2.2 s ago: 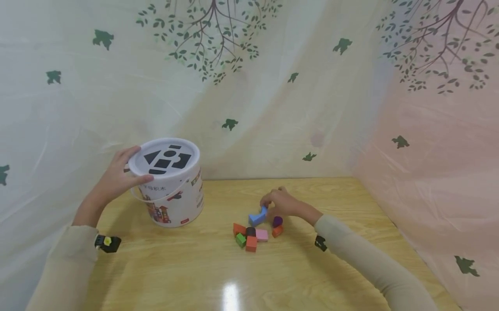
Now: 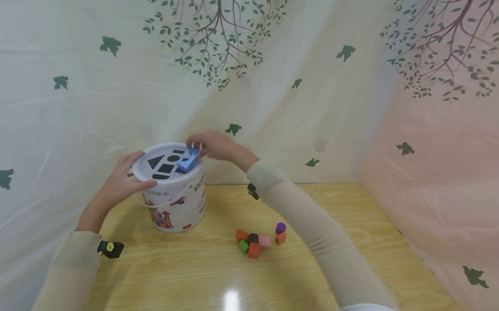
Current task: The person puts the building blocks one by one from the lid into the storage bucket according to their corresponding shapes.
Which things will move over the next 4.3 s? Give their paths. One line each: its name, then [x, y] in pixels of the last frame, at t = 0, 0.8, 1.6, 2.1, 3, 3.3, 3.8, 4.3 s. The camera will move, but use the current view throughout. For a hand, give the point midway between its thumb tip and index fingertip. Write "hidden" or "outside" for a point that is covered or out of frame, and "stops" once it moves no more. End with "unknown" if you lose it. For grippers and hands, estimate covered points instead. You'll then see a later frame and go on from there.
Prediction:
right hand: [193, 151] [190, 153] [188, 153] [191, 152] [219, 157] [238, 166] [262, 190] [274, 209]

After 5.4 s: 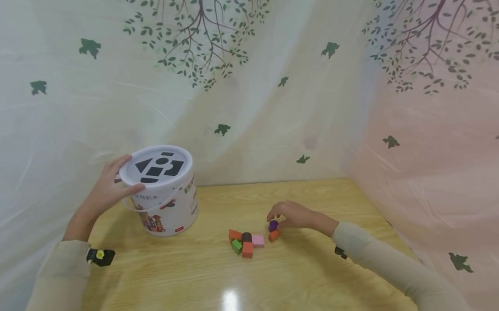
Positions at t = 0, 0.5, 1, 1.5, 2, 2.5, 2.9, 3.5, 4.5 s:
purple cylinder block: [273, 225] [273, 225] [270, 224] [267, 222] [264, 221] [261, 221] [259, 221] [258, 220] [253, 201]
right hand: [273, 224] [274, 224] [271, 223] [268, 221] [265, 220] [261, 220] [259, 222] [257, 221] [253, 202]

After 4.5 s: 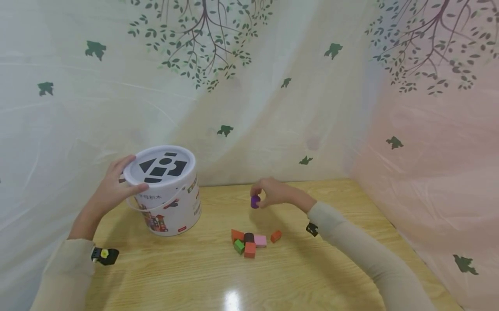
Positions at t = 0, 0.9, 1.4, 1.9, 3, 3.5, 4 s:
purple cylinder block: [256, 201] [231, 171] [212, 153] [194, 149] [171, 150] [168, 152] [167, 157]
right hand: [255, 202] [232, 170] [213, 153] [194, 148] [170, 149] [168, 151] [166, 154]

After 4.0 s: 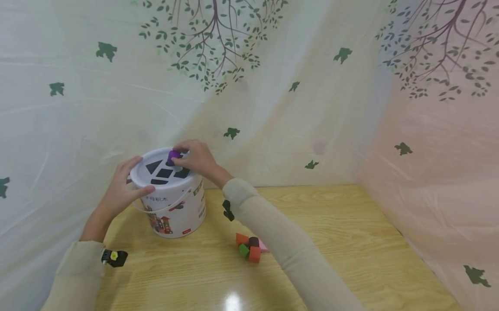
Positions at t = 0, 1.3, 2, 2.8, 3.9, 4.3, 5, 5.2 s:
right hand: [173, 155] [181, 153] [214, 159] [259, 215] [285, 237] stops

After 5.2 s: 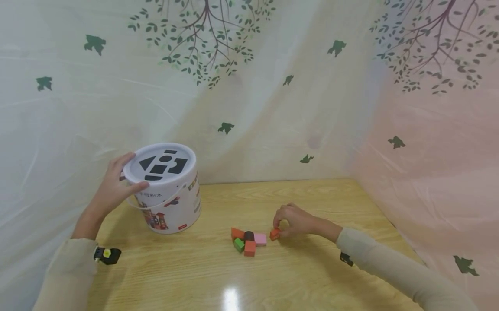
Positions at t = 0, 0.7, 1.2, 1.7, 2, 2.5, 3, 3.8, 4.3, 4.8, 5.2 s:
small orange half-round block: [274, 234] [273, 227] [261, 203] [241, 174] [226, 163] [201, 148] [182, 144] [172, 144] [170, 148] [171, 148] hidden
right hand: [278, 233] [277, 227] [266, 202] [247, 173] [233, 163] [207, 148] [188, 145] [176, 145] stops

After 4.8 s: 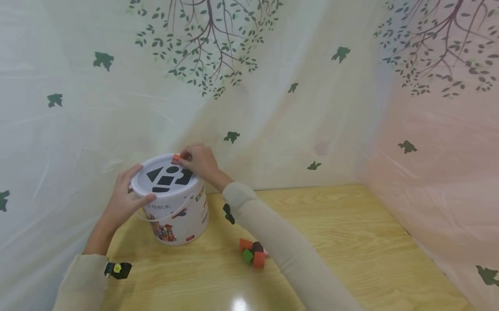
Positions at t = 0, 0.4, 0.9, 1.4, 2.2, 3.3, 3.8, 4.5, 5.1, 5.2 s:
right hand: [180, 160] [181, 158] [184, 157] [195, 160] [243, 199] [263, 240] [270, 248] [270, 250] [269, 247] [270, 245]

